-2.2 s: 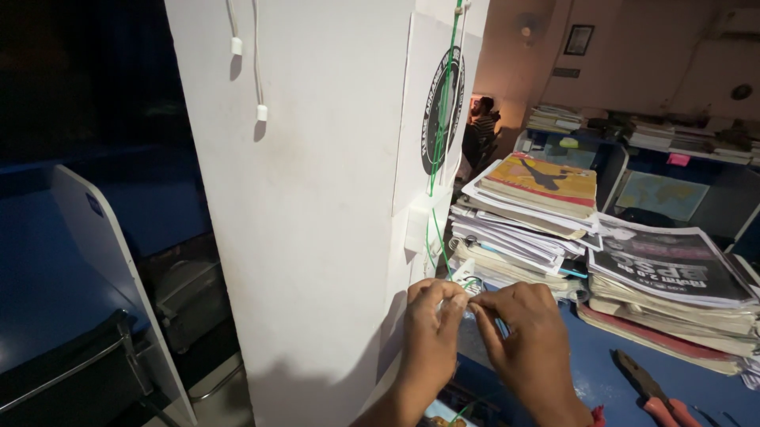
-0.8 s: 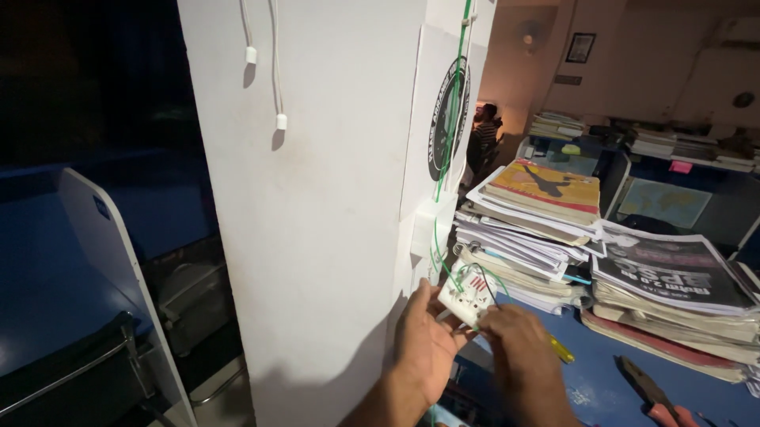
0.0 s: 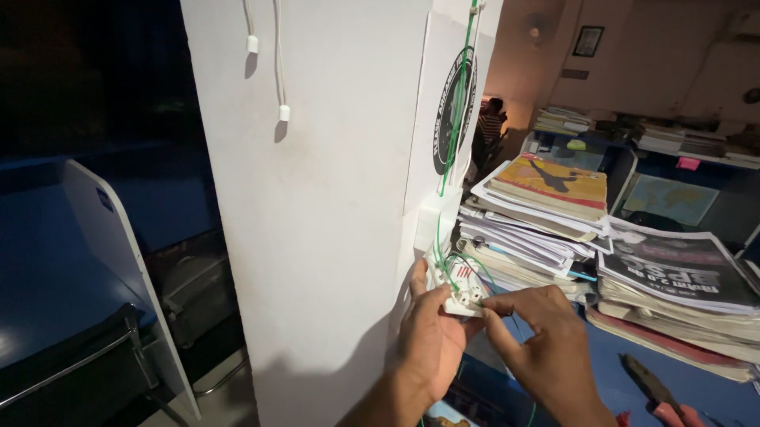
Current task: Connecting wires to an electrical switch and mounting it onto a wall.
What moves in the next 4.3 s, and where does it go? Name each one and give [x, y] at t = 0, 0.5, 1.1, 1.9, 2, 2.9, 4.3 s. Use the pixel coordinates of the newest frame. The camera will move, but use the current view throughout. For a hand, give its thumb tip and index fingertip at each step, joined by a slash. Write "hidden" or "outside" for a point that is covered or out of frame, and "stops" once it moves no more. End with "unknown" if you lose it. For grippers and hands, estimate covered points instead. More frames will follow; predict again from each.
yellow screwdriver: [569, 344] [569, 344] [569, 344] [569, 344] [566, 337] [539, 280] [493, 278]
short black wire: [475, 273] [471, 276] [469, 278] [470, 283] [466, 279] [465, 284] [479, 302]
long green wire: [487, 272] [479, 271] [478, 271] [467, 264] [480, 345] [508, 315] [512, 325]
left hand: [443, 287]/[434, 247] [442, 291]/[422, 255] [445, 294]/[419, 253] [459, 316]/[414, 251] stops
right hand: [488, 318]/[490, 301] [481, 321]/[482, 311] [471, 309]/[480, 312] [475, 331]/[475, 316] [482, 331]/[478, 310] [567, 270]/[559, 254] [502, 260]/[519, 259]

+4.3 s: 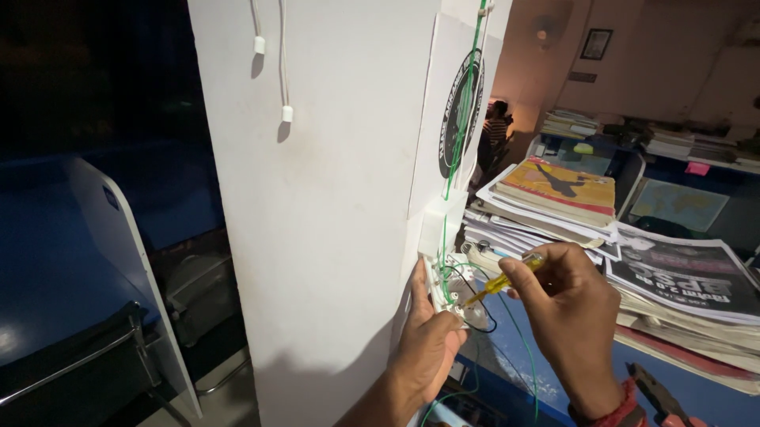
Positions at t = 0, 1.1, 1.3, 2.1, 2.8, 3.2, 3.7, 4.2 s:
yellow screwdriver: [501, 281] [538, 291] [508, 321] hidden hidden hidden hidden hidden
short black wire: [484, 306] [482, 301] [472, 284] [480, 280] [480, 277] [484, 282] [485, 285] [488, 291]
long green wire: [518, 330] [518, 329] [488, 277] [489, 278] [485, 272] [493, 271] [499, 276] [502, 280]
left hand: [460, 317]/[425, 256] [460, 320]/[423, 254] [459, 318]/[425, 255] [456, 300]/[439, 260] [468, 305]/[454, 263] [470, 311]/[451, 265] [476, 318]/[458, 274] [479, 319]/[462, 278]
right hand: [509, 264]/[526, 263] [562, 267]/[553, 238] [478, 316]/[483, 299] [482, 321]/[488, 317] [486, 324]/[491, 314] [489, 319]/[490, 314] [489, 323]/[494, 318] [488, 325]/[493, 319]

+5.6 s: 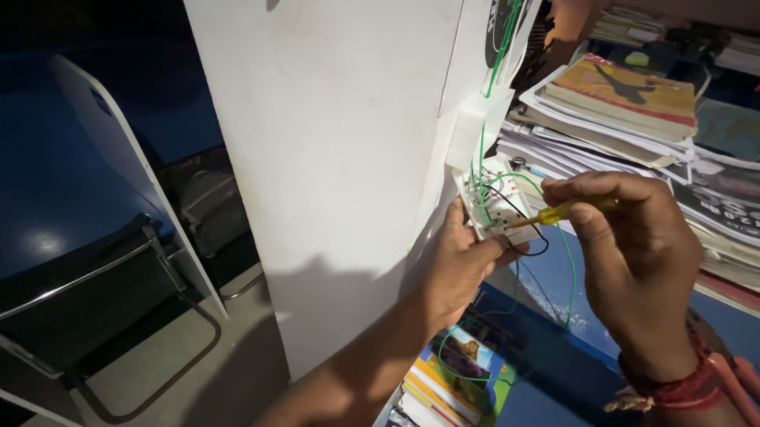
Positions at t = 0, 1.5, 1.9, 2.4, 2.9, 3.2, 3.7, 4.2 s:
yellow screwdriver: [553, 213] [544, 208] hidden hidden hidden hidden hidden [564, 256]
short black wire: [531, 224] [534, 225] [528, 214] [530, 202] [543, 200] [545, 199] [547, 195] [539, 188]
long green wire: [571, 261] [570, 260] [547, 203] [554, 203] [557, 199] [559, 198] [560, 198] [556, 194]
left hand: [508, 235]/[494, 198] [507, 241]/[494, 197] [509, 238]/[494, 196] [495, 223]/[500, 190] [504, 228]/[499, 193] stops
right hand: [577, 207]/[585, 184] [557, 214]/[563, 155] [530, 263]/[541, 232] [530, 252]/[536, 242] [531, 244]/[540, 238] [530, 247]/[539, 240] [531, 244]/[539, 237] [531, 240]/[540, 237]

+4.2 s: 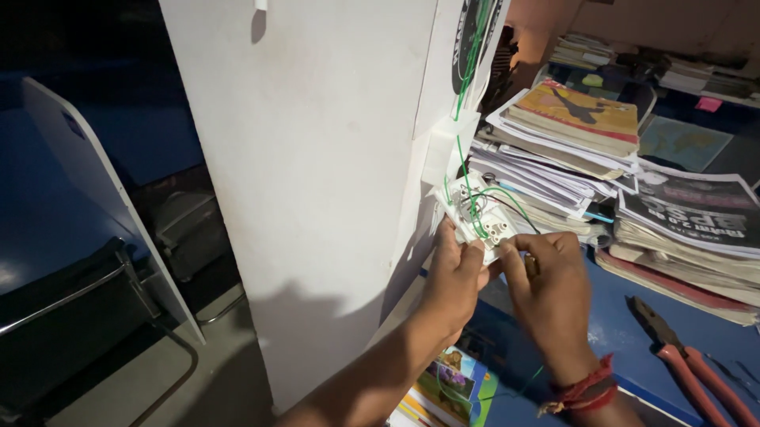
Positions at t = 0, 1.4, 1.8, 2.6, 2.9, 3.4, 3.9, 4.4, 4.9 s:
yellow screwdriver: [531, 266] [596, 290] [528, 240] [503, 243] [503, 240] [499, 241] [493, 242] stops
short black wire: [505, 204] [514, 227] [511, 225] [505, 223] [507, 221] [500, 219] [495, 217] stops
long green wire: [520, 209] [552, 272] [553, 287] [552, 294] [552, 299] [550, 305] [547, 319] stops
right hand: [501, 253]/[508, 249] [615, 223]/[596, 234] [541, 251]/[548, 231] [551, 265]/[520, 239] [551, 258]/[521, 232] [525, 252]/[525, 236] [516, 250]/[519, 240] [511, 250]/[513, 238] [510, 251]/[524, 244]

